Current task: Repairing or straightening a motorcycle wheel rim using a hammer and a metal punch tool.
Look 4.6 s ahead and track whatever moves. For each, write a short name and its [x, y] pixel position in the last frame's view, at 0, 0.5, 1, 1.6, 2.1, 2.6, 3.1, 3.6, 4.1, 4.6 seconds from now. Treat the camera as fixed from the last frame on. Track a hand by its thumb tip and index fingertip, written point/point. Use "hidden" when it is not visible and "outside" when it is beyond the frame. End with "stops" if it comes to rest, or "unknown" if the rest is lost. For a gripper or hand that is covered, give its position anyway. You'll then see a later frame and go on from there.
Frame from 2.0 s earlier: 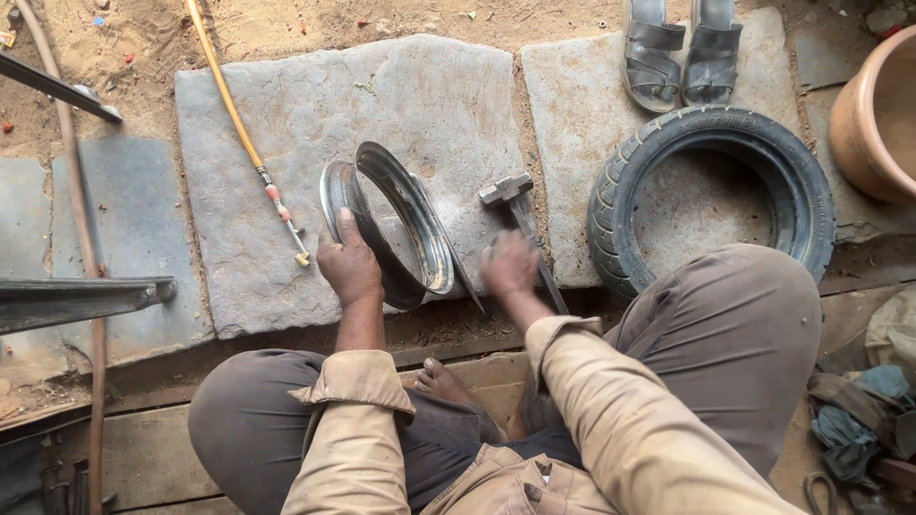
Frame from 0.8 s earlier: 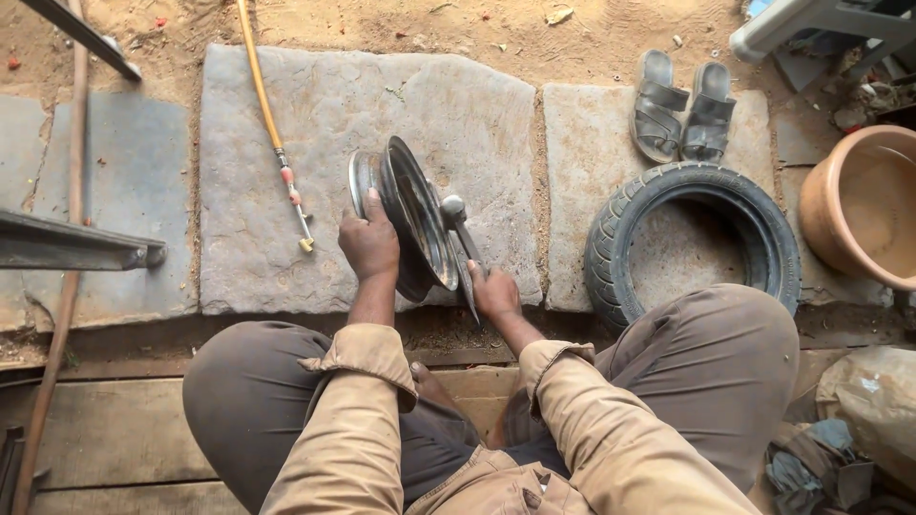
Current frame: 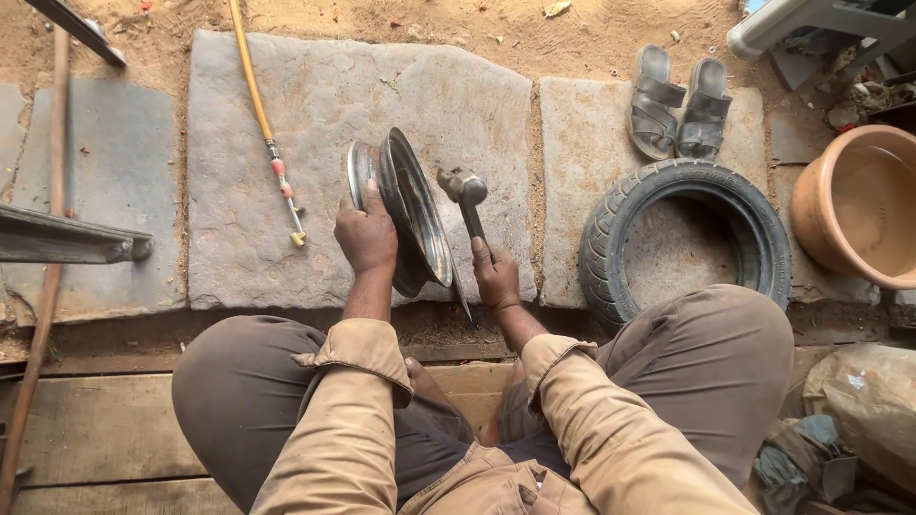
metal wheel rim: [402, 213] [399, 212] [374, 215] [384, 222] stops
metal-handled hammer: [474, 225] [484, 212] [475, 216] [454, 238] [459, 226] [459, 226] [458, 236] [455, 246] [455, 234] [465, 228]
left hand: [370, 181]/[369, 198] [371, 180]/[370, 204] [329, 187]/[340, 194] [342, 194]/[339, 200] [343, 196]/[343, 211] [349, 197]/[349, 209] [339, 197]/[325, 204] [344, 195]/[344, 206] [341, 196]/[339, 207] [344, 195]/[344, 201]
right hand: [475, 241]/[475, 265] [485, 229]/[484, 259] [480, 233]/[479, 263] [462, 254]/[469, 284] [463, 242]/[463, 268] [466, 242]/[469, 270] [464, 250]/[469, 277] [463, 260]/[474, 288] [461, 249]/[462, 273] [472, 246]/[477, 272]

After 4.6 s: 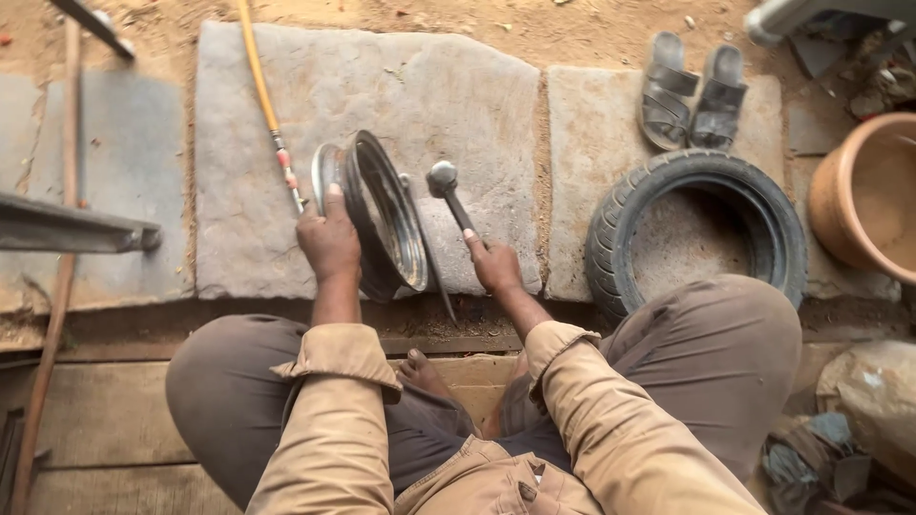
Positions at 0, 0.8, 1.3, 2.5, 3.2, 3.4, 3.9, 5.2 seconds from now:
metal-handled hammer: [461, 216] [450, 235] [456, 217] [451, 228] [447, 234] [454, 219] [450, 229] [536, 219]
left hand: [332, 185]/[334, 191] [334, 185]/[338, 198] [323, 187]/[331, 192] [324, 187]/[337, 202] [326, 187]/[331, 202] [320, 187]/[326, 202] [342, 182]/[349, 203] [342, 172]/[320, 186]
right hand: [468, 234]/[475, 261] [458, 249]/[471, 278] [462, 232]/[465, 257] [458, 245]/[469, 275] [458, 245]/[468, 273] [461, 238]/[473, 268] [457, 247]/[469, 273] [528, 238]/[533, 239]

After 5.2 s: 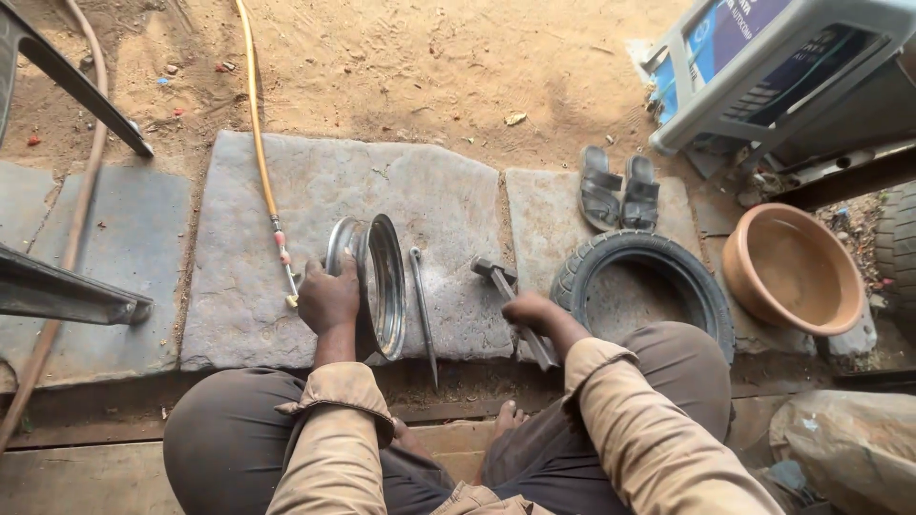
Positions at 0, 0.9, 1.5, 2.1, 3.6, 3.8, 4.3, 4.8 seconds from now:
metal wheel rim: [368, 285] [384, 281] [390, 282] [390, 281] [388, 274] [389, 273] [377, 274] [369, 289]
metal-handled hammer: [510, 296] [508, 302] [508, 302] [508, 302] [451, 292] [447, 312] [463, 300] [468, 304]
left hand: [348, 251]/[326, 264] [356, 245]/[364, 260] [356, 248]/[367, 256] [365, 248]/[366, 257] [369, 228]/[355, 251] [372, 228]/[362, 249] [356, 231]/[347, 250] [349, 248]/[342, 265]
right hand: [504, 313]/[508, 315] [515, 328]/[518, 320] [517, 331]/[519, 325] [514, 332]/[518, 329] [454, 312]/[456, 336] [452, 323]/[457, 348] [464, 313]/[466, 336] [468, 317]/[468, 341]

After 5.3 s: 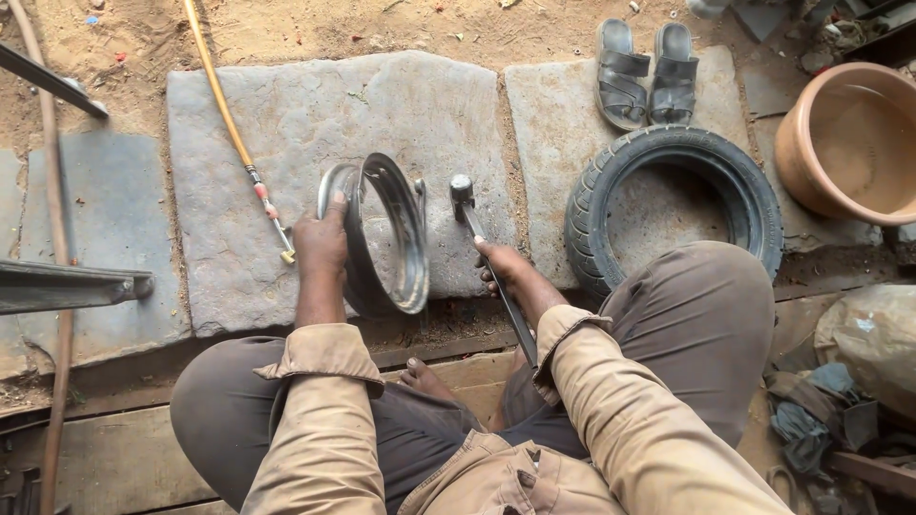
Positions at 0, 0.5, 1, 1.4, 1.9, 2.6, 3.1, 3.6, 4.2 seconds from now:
metal wheel rim: [374, 233] [369, 232] [352, 231] [340, 234] [340, 235] [376, 221] [380, 222] [377, 215] [376, 209]
metal-handled hammer: [477, 230] [473, 231] [496, 230] [498, 242] [498, 242] [498, 242] [498, 242] [498, 242] [494, 235]
left hand: [339, 193]/[341, 207] [344, 191]/[343, 201] [326, 193]/[317, 210] [311, 194]/[307, 215] [310, 197]/[311, 210] [330, 190]/[339, 193] [339, 192]/[344, 199] [335, 178]/[340, 195] [336, 169]/[336, 192]
right hand: [476, 239]/[478, 265] [474, 243]/[475, 269] [507, 244]/[518, 244] [419, 310]/[450, 323] [454, 313]/[459, 316] [468, 301]/[468, 305] [469, 299]/[467, 299] [469, 300]/[468, 301] [495, 250]/[517, 238]

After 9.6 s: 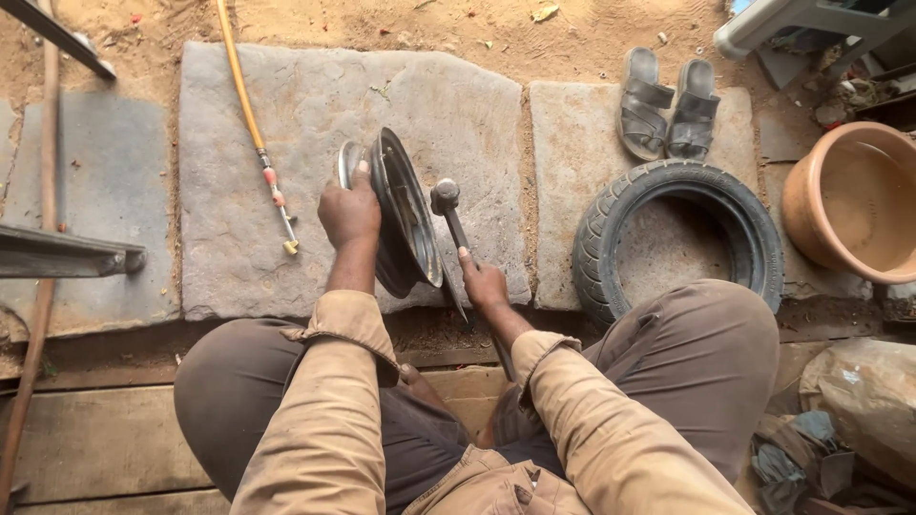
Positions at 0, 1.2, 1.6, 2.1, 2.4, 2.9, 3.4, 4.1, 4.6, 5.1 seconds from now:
metal wheel rim: [392, 210] [394, 213] [387, 210] [387, 214] [388, 215] [386, 212] [382, 215] [385, 216] [373, 200] [398, 189]
metal-handled hammer: [458, 232] [456, 241] [466, 232] [478, 238] [477, 235] [492, 226] [481, 233] [474, 248] stops
left hand: [361, 164]/[354, 191] [367, 167]/[361, 194] [353, 166]/[344, 189] [354, 170]/[337, 189] [357, 173]/[344, 195] [350, 174]/[331, 191] [346, 172]/[341, 195] [353, 174]/[348, 185] [340, 162]/[350, 176] [356, 158]/[371, 168]
right hand: [463, 251]/[467, 281] [463, 257]/[469, 285] [472, 260]/[489, 262] [480, 264]/[494, 262] [497, 256]/[500, 256] [507, 239]/[512, 235] [497, 252]/[504, 248] [478, 277]/[495, 271] [479, 275]/[495, 270] [495, 274]/[499, 270]

